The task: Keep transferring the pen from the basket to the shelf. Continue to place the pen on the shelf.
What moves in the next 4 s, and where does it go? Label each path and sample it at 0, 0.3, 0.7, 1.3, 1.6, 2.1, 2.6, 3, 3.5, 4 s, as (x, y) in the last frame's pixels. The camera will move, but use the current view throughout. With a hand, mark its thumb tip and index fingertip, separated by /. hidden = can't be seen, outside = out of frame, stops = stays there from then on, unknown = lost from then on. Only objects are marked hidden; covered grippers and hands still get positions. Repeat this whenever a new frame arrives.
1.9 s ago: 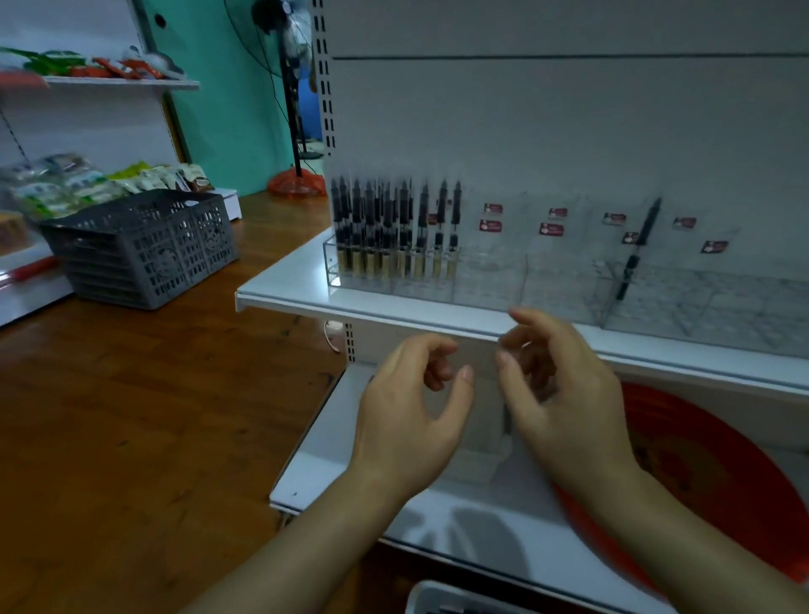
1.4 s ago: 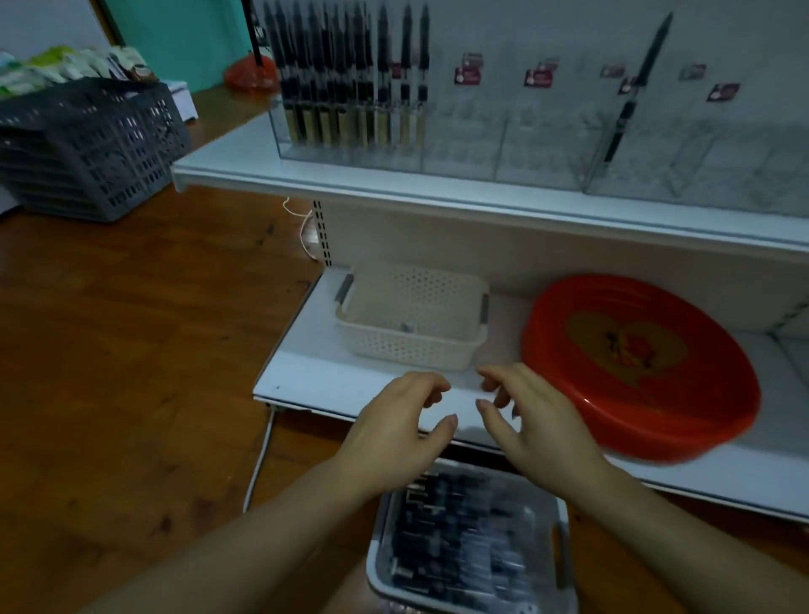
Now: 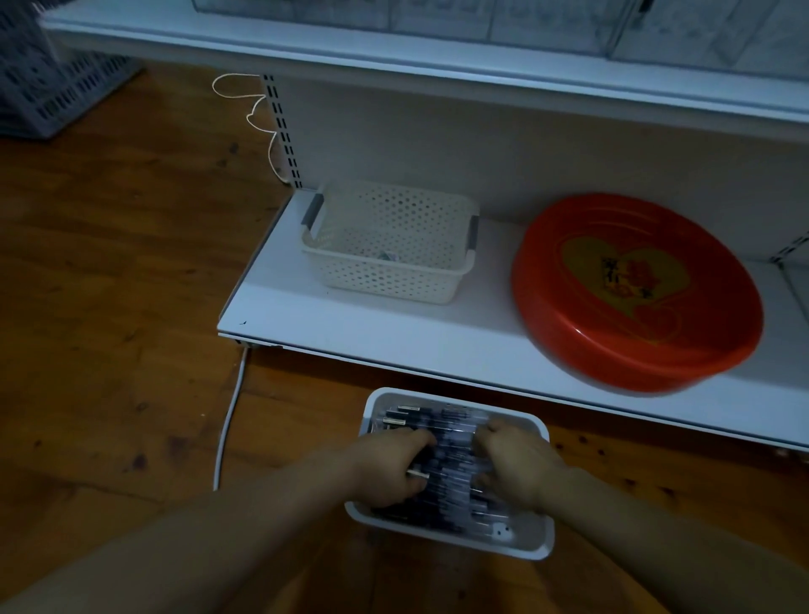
black pen with clear cap: hidden hidden (445, 424) (462, 334) (463, 287) (442, 147) outside outside outside outside
left hand: (427, 475)/(435, 434) (426, 460)/(433, 420) (422, 443)/(428, 409) (431, 377)/(428, 396) (428, 343)/(430, 359) (410, 232)/(416, 254) outside outside outside outside
right hand: (471, 470)/(474, 447) (472, 469)/(480, 456) (476, 407)/(473, 403) (503, 295)/(505, 274) (494, 260)/(505, 219) (464, 110)/(492, 14) outside outside outside outside

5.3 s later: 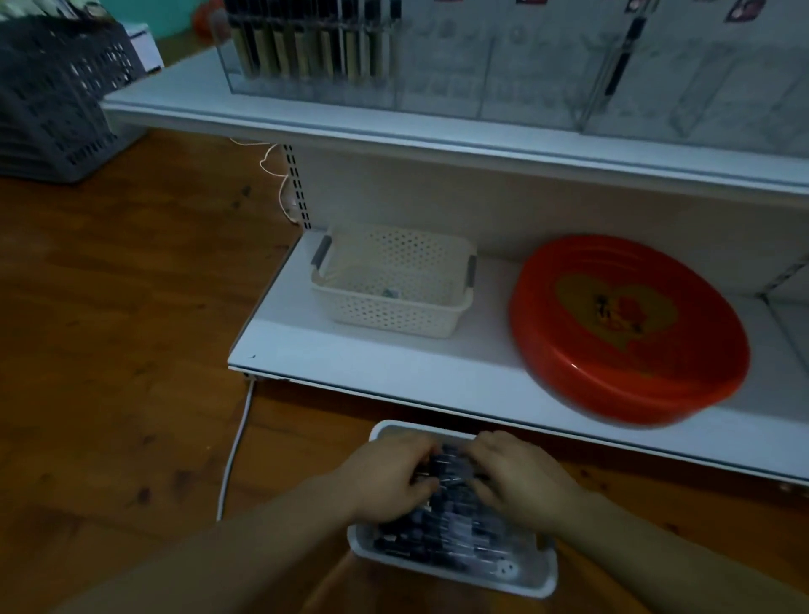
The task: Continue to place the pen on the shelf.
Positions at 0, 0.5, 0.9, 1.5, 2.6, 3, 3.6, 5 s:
black pen with clear cap: hidden hidden (447, 473) (455, 411) (462, 167) outside outside hidden
left hand: (439, 474)/(440, 447) (433, 496)/(434, 468) (425, 490)/(431, 469) (442, 430)/(442, 440) (435, 238)/(435, 222) (375, 55)/(356, 7) (356, 75)/(337, 2) (410, 138)/(399, 120)
right hand: (466, 475)/(459, 450) (481, 487)/(466, 468) (476, 477)/(459, 458) (478, 365)/(479, 353) (479, 119)/(514, 37) outside outside (450, 112)/(458, 79)

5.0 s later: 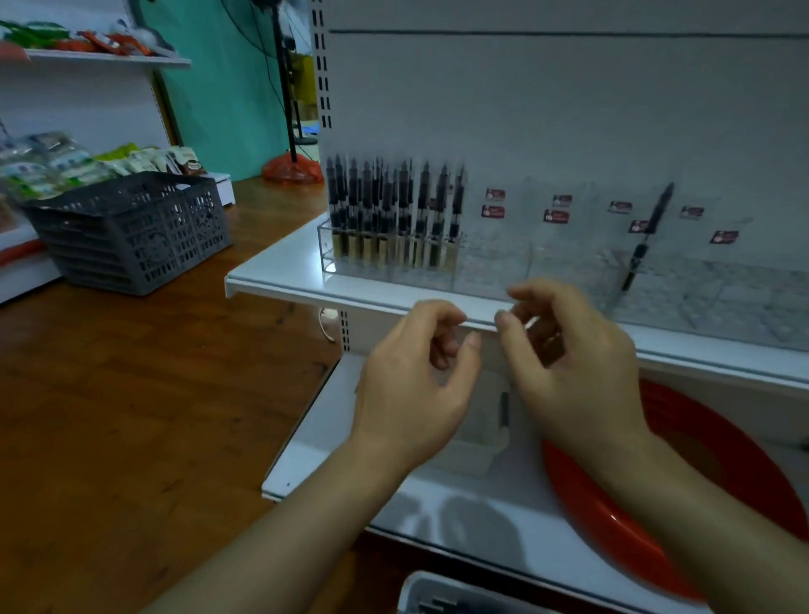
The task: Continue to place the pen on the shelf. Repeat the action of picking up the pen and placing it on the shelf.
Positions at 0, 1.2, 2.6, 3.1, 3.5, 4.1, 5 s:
black pen with clear cap: hidden hidden (508, 476) (494, 362) (488, 173) (421, 152) (404, 201)
left hand: (473, 334)/(463, 318) outside (475, 518)/(473, 507) (456, 421)/(473, 416) (401, 262)/(387, 237) (379, 223)/(340, 218) (381, 222)/(338, 212)
right hand: (504, 316)/(510, 294) outside (534, 440)/(556, 430) (508, 343)/(525, 300) (521, 139)/(556, 88) (436, 114)/(441, 71) (418, 168)/(403, 128)

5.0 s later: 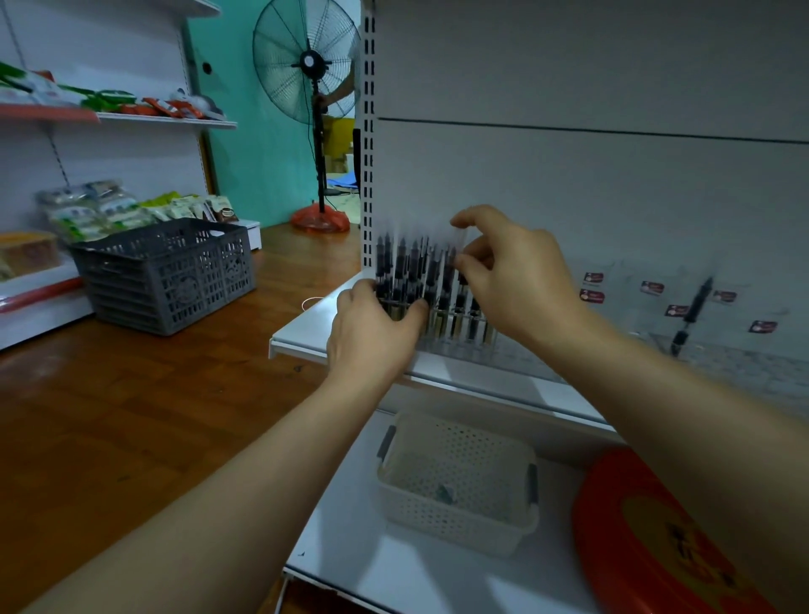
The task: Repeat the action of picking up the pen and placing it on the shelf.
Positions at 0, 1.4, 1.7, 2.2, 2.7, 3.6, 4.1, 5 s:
black pen with clear cap: hidden hidden hidden outside (552, 613) (541, 322) (485, 263) (461, 287)
left hand: (424, 295)/(382, 281) outside outside outside outside (472, 373)/(462, 359) (452, 338)/(426, 305) (447, 348)/(426, 307)
right hand: (465, 250)/(452, 215) outside outside outside (573, 607)/(585, 563) (565, 299)/(612, 254) (501, 235)/(517, 190) (477, 270)/(470, 217)

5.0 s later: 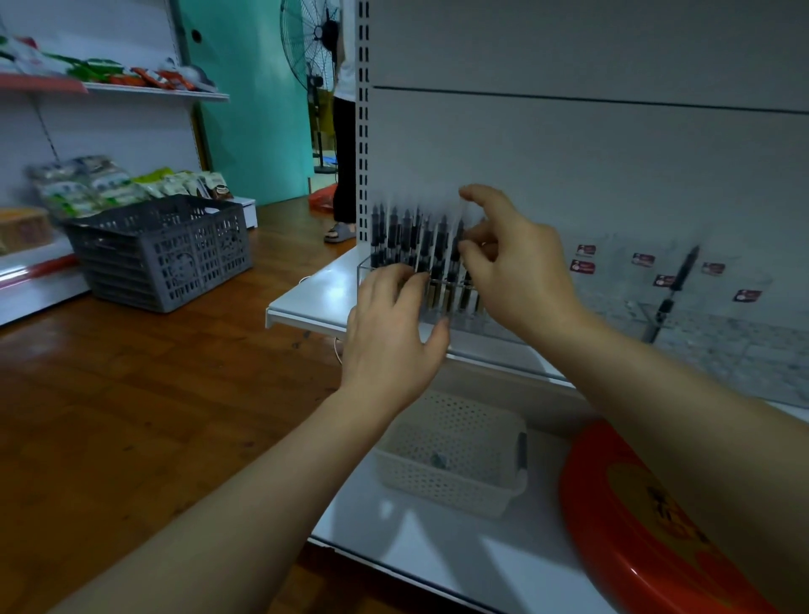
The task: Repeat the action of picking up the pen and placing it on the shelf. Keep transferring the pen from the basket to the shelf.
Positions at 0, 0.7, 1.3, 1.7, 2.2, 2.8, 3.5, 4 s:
black pen with clear cap: hidden hidden hidden hidden outside outside (551, 475) (579, 270)
left hand: (440, 317)/(419, 277) (503, 430)/(494, 413) outside outside outside outside (512, 532)/(524, 511) (487, 338)/(480, 319)
right hand: (469, 239)/(463, 185) (536, 449)/(539, 413) outside outside outside (543, 584)/(543, 563) (567, 452)/(594, 423) (610, 241)/(650, 207)

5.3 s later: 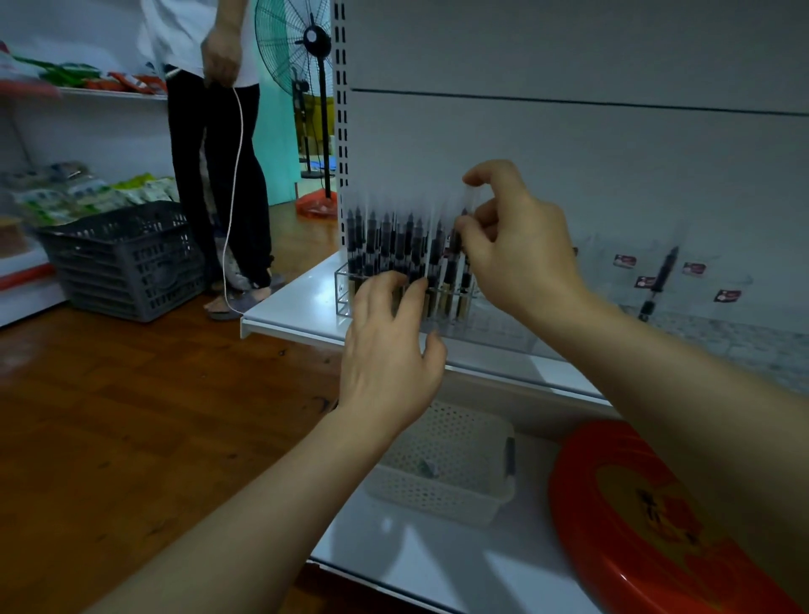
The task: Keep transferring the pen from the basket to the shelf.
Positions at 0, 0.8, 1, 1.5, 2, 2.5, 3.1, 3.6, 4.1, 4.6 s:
black pen with clear cap: hidden hidden hidden hidden hidden hidden outside (504, 613) (528, 524) (519, 397)
left hand: (429, 334)/(416, 282) (425, 330)/(414, 280) (427, 329)/(416, 277) (458, 340)/(452, 314) (512, 580)/(509, 560) outside outside outside (514, 583)/(511, 556) (497, 446)/(497, 425)
right hand: (469, 213)/(467, 177) (467, 216)/(468, 184) (454, 228)/(449, 195) (500, 300)/(497, 261) (521, 573)/(512, 532) outside outside (538, 569)/(536, 556) (547, 484)/(553, 463) (531, 374)/(556, 328)

